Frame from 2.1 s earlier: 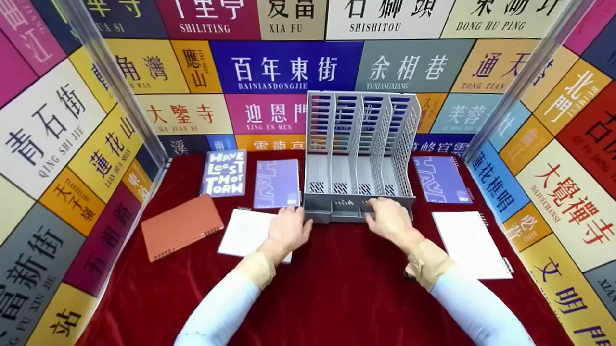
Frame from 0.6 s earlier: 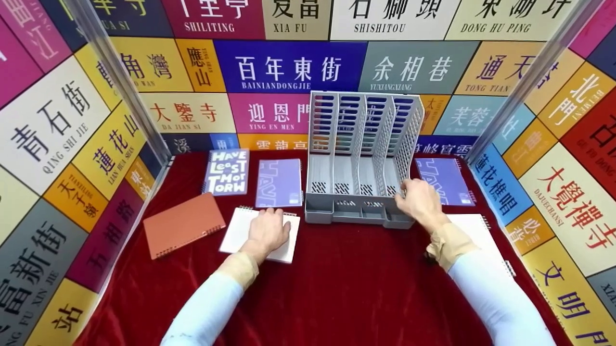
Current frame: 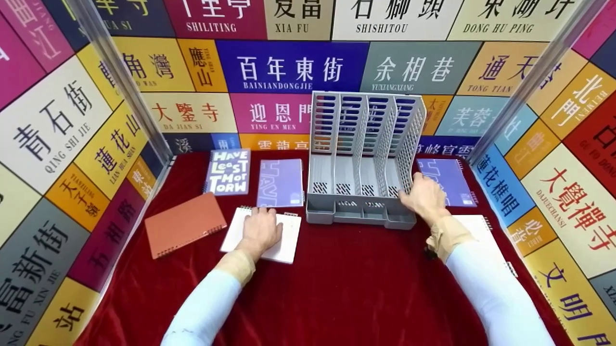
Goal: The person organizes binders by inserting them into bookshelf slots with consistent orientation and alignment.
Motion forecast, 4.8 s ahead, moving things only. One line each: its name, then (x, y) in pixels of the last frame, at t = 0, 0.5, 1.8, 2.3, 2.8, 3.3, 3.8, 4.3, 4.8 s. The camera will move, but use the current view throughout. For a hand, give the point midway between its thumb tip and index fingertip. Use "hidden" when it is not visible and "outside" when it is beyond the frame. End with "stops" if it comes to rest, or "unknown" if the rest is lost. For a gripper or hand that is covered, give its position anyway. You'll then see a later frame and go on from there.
white spiral notebook: (262, 235) (262, 235) (264, 235) (263, 232) (260, 235) (258, 243) (259, 241) (260, 234) (264, 202)
left hand: (282, 216) (276, 213) (266, 223) (267, 220) (259, 220) (252, 228) (254, 230) (260, 222) (264, 193)

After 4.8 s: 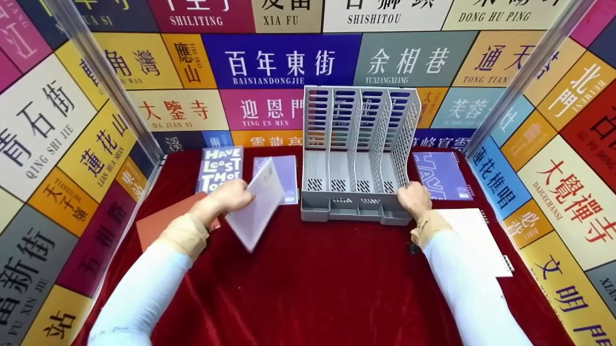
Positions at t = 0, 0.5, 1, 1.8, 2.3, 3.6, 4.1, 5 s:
white spiral notebook: (255, 205) (270, 181) (291, 169) (309, 152) (315, 147) (316, 162) stops
left hand: (257, 193) (269, 170) (290, 159) (310, 146) (315, 138) (318, 150) (317, 154) (315, 167)

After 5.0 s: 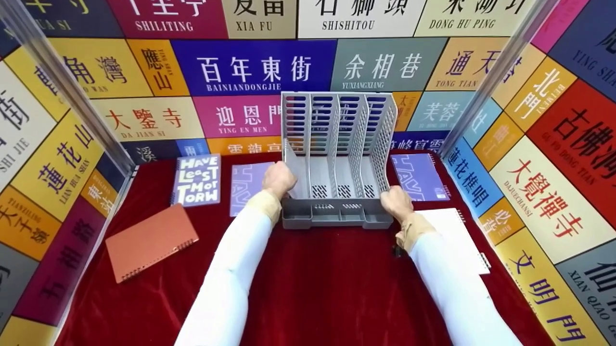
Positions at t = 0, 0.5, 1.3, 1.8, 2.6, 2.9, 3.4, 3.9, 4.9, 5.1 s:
left hand: (295, 174) (292, 180) (291, 172) (291, 169) (292, 169) (288, 166) (288, 167) (279, 172) (238, 178) (233, 181)

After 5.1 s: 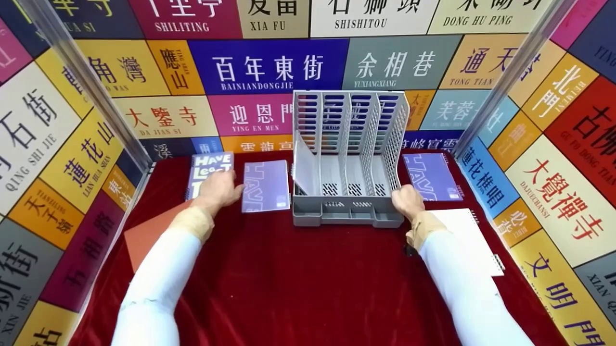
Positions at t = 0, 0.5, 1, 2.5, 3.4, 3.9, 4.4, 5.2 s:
reddish-brown spiral notebook: (155, 235) (155, 235) (155, 235) (168, 231) (167, 228) (165, 230) (163, 229) (161, 219)
left hand: (246, 178) (230, 193) (216, 210) (185, 239) (183, 243) (183, 239) (181, 236) (175, 225)

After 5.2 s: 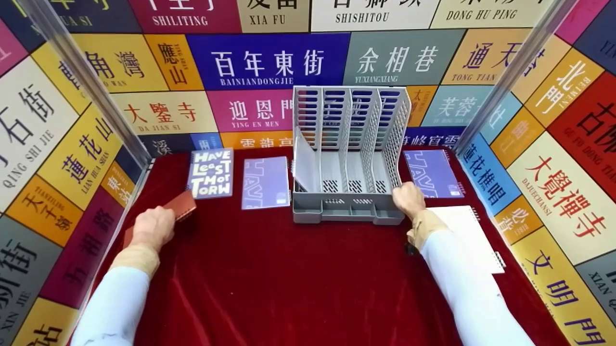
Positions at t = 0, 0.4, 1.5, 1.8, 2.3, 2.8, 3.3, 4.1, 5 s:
reddish-brown spiral notebook: (160, 217) (167, 211) (184, 198) (190, 195) (194, 196) (202, 201) (208, 203) (227, 197) (246, 192)
left hand: (175, 222) (177, 217) (192, 201) (198, 199) (202, 198) (212, 197) (217, 194) (232, 188) (251, 182)

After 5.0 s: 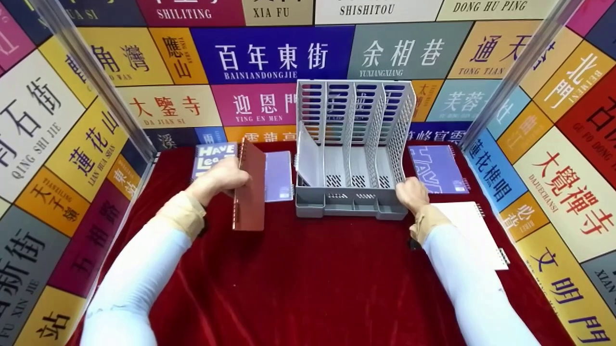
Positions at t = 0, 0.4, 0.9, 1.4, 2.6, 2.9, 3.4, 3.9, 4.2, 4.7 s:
reddish-brown spiral notebook: (249, 185) (257, 183) (270, 178) (280, 174) (300, 163) (300, 161) (302, 157) (309, 149) stops
left hand: (254, 176) (260, 170) (271, 165) (281, 160) (301, 148) (298, 144) (299, 139) (307, 128) (307, 125) (308, 135)

